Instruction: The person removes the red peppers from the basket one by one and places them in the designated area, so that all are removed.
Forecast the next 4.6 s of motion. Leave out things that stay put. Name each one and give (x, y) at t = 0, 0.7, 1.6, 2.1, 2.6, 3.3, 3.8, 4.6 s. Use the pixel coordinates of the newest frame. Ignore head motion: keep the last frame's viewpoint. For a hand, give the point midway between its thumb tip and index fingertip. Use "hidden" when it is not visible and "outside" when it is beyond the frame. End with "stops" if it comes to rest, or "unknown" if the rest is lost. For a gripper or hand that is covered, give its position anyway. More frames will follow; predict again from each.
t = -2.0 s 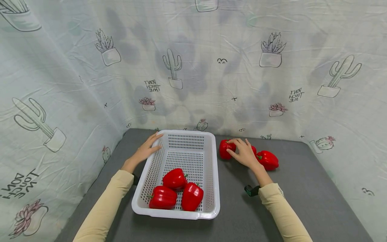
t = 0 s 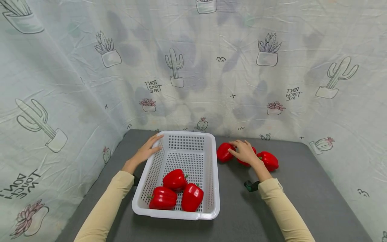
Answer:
right hand: (227, 147) (228, 144) (210, 146) (200, 158) (195, 174) (191, 193) (189, 201) (190, 202)

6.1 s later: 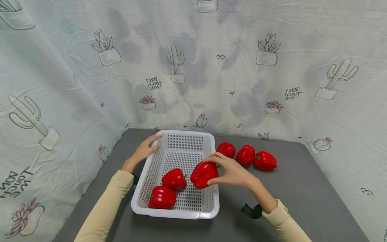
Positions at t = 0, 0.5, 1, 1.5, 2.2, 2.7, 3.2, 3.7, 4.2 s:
red bell pepper: (204, 175) (222, 162) (234, 161) (247, 162) (263, 168) (270, 172) stops
right hand: (204, 174) (223, 162) (236, 160) (249, 162) (266, 167) (272, 170) (274, 168) stops

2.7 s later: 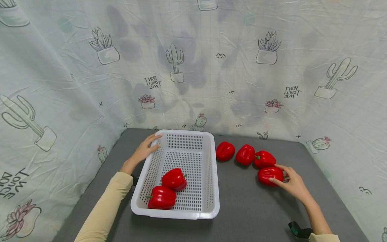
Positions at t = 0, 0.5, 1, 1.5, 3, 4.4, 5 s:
right hand: (273, 174) (274, 173) (274, 173) (273, 170) (235, 152) (194, 157) (182, 164)

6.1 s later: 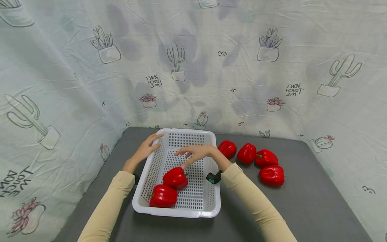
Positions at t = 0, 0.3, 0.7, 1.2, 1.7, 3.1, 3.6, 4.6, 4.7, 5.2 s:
red bell pepper: (175, 178) (175, 178) (175, 178) (175, 178) (176, 174) (195, 155) (208, 150) (230, 151) (231, 151) (239, 158)
right hand: (176, 162) (173, 166) (172, 171) (172, 176) (172, 172) (195, 153) (209, 148) (233, 151) (235, 152) (240, 158)

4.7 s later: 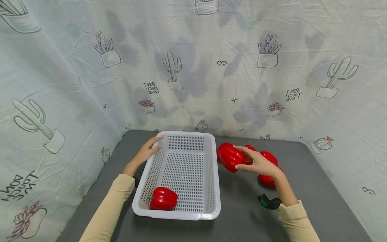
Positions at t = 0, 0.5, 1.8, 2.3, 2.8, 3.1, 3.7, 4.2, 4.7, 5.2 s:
red bell pepper: (230, 157) (238, 164) (245, 174) stops
right hand: (234, 158) (239, 164) (246, 173) (246, 173) (244, 168) (239, 163) (230, 159) (222, 154) (211, 150) (197, 154)

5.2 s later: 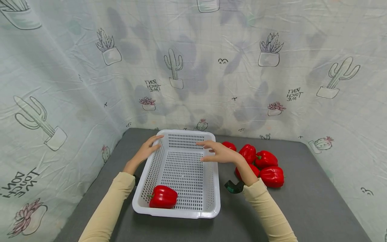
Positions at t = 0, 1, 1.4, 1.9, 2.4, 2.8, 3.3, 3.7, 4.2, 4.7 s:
red bell pepper: (164, 197) (164, 197) (164, 197) (164, 197) (164, 197) (163, 197) (164, 197) (164, 197) (167, 194) (171, 184)
right hand: (197, 153) (172, 166) (164, 176) (161, 185) (159, 190) (159, 194) (158, 196) (159, 196) (162, 192) (166, 183)

